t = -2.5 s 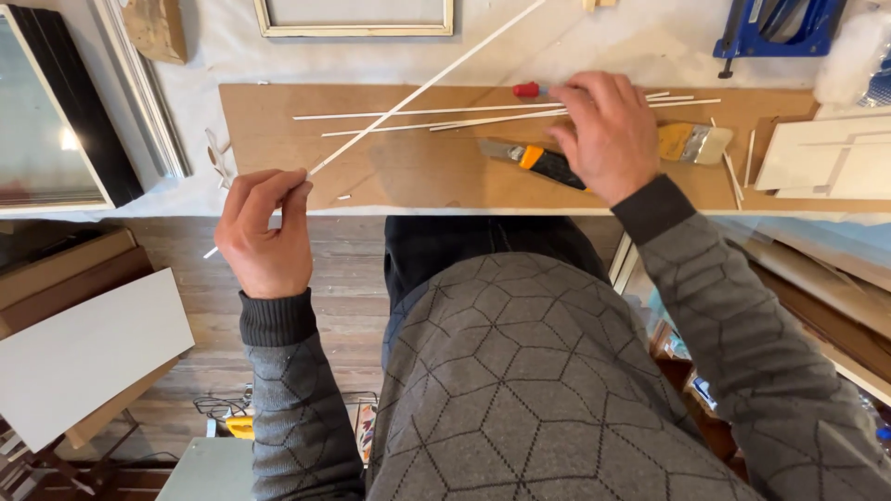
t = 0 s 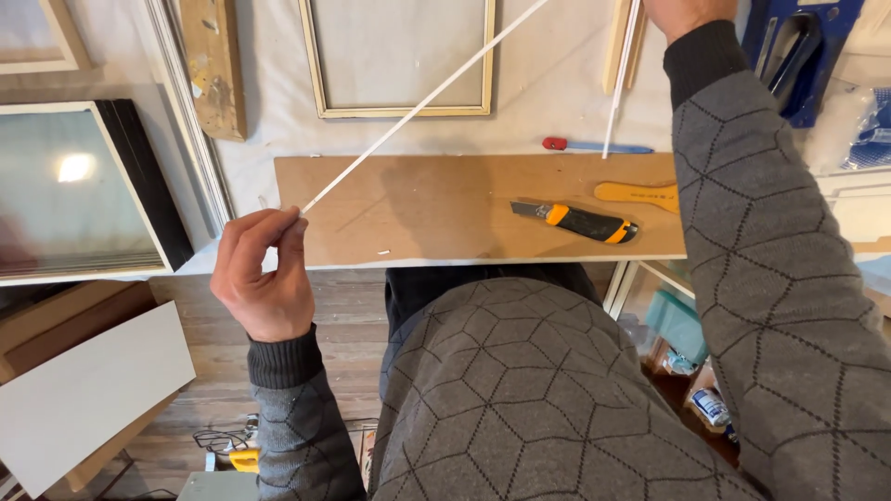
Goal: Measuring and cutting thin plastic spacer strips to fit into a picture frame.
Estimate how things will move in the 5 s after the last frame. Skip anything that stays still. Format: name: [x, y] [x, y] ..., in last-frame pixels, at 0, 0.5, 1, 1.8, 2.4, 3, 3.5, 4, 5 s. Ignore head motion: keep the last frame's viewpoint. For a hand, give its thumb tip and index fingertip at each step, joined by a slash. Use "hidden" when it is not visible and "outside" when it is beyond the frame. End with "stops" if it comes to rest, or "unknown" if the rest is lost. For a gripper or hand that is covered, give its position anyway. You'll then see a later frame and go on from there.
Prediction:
long white plastic strip: [415, 110] [420, 107] [417, 117] [220, 206] [293, 219] [429, 256] [441, 255] [464, 250] [374, 234]
black and yellow utility knife: [578, 221] [578, 221] [578, 221] [451, 250] [388, 336] [465, 310] [452, 300] [450, 299] [469, 294]
tiny white plastic scrap: [384, 252] [384, 252] [384, 252] [384, 252] [367, 287] hidden hidden hidden hidden
left hand: [300, 219]/[290, 212] [305, 213]/[296, 204] [299, 217]/[293, 209] [195, 293]/[189, 294] [228, 286]/[222, 289] [372, 255]/[385, 250] [392, 253]/[398, 250] [395, 262]/[395, 259] [400, 268]/[399, 263]

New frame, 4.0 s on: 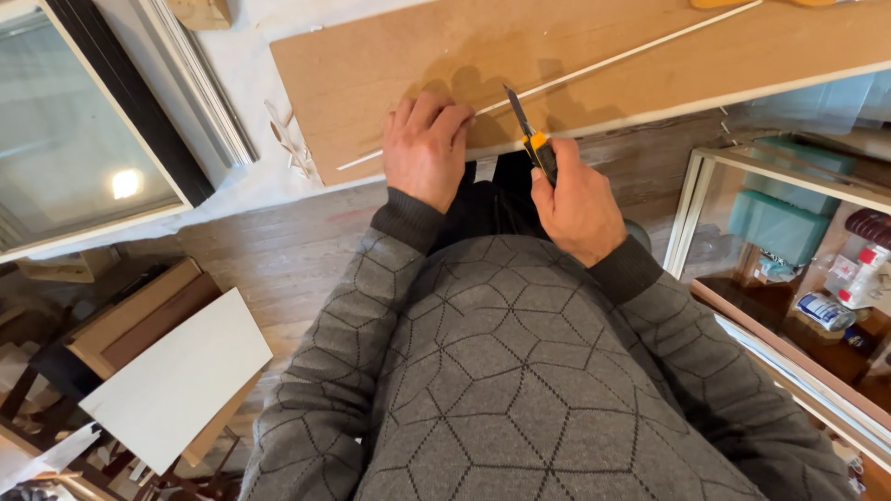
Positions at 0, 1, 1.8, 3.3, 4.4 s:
long white plastic strip: [548, 85] [432, 106] [516, 88] [504, 124] [477, 125]
black and yellow utility knife: [540, 152] [560, 137] [633, 96] [644, 101] [552, 170]
left hand: [465, 123]/[467, 115] [470, 139]/[467, 137] [538, 138]/[539, 143] [480, 134]/[474, 122] [491, 157]/[486, 159]
right hand: [536, 174]/[551, 145] [570, 151]/[571, 121] [629, 95]/[633, 62] [645, 100]/[644, 76] [555, 161]/[543, 116]

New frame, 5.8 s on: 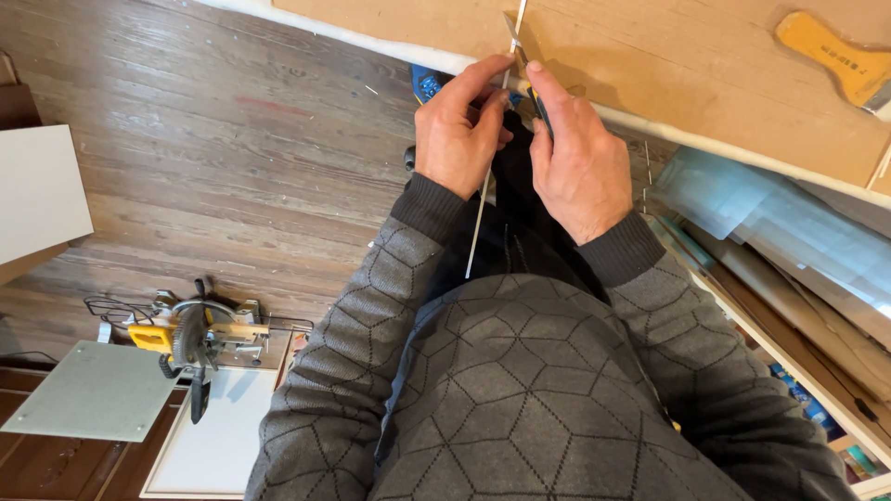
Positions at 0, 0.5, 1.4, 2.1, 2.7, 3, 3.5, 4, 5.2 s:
long white plastic strip: [511, 56] [512, 52] [515, 51] [512, 76] [513, 72] [512, 74] [514, 70] [511, 79] [523, 42]
black and yellow utility knife: [537, 100] [537, 101] [535, 103] [537, 93] [535, 86] [534, 86] [536, 86] [535, 86] [761, 47]
left hand: [503, 94]/[506, 54] [505, 97]/[507, 55] [506, 96]/[509, 55] [508, 42]/[532, 10] [508, 49]/[533, 9] [505, 50]/[529, 16] [505, 51]/[526, 17] [503, 52]/[526, 17] [510, 58]/[526, 28]
right hand: [537, 126]/[541, 62] [535, 127]/[539, 63] [535, 132]/[542, 68] [537, 130]/[544, 69] [535, 131]/[543, 69] [535, 133]/[543, 71] [534, 137]/[540, 75] [533, 138]/[539, 76] [716, 96]/[786, 43]

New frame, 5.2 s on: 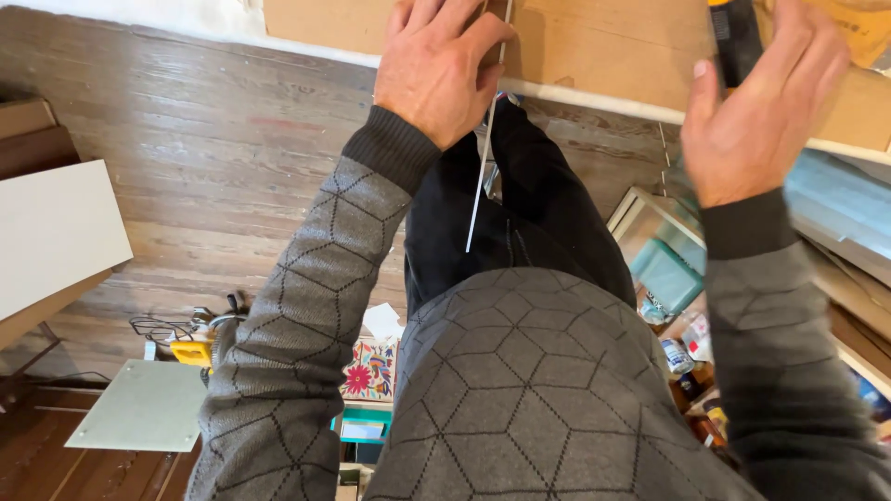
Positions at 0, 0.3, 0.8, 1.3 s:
long white plastic strip: [503, 53] [507, 45] [520, 23] outside
short white plastic strip: hidden [486, 171] [515, 176] [775, 16]
left hand: [492, 69]/[502, 40] [495, 71]/[505, 43] [489, 56]/[511, 42] [500, 56]/[527, 12]
right hand: [698, 85]/[759, 28] [485, 189]/[490, 174] [498, 210]/[489, 209] outside

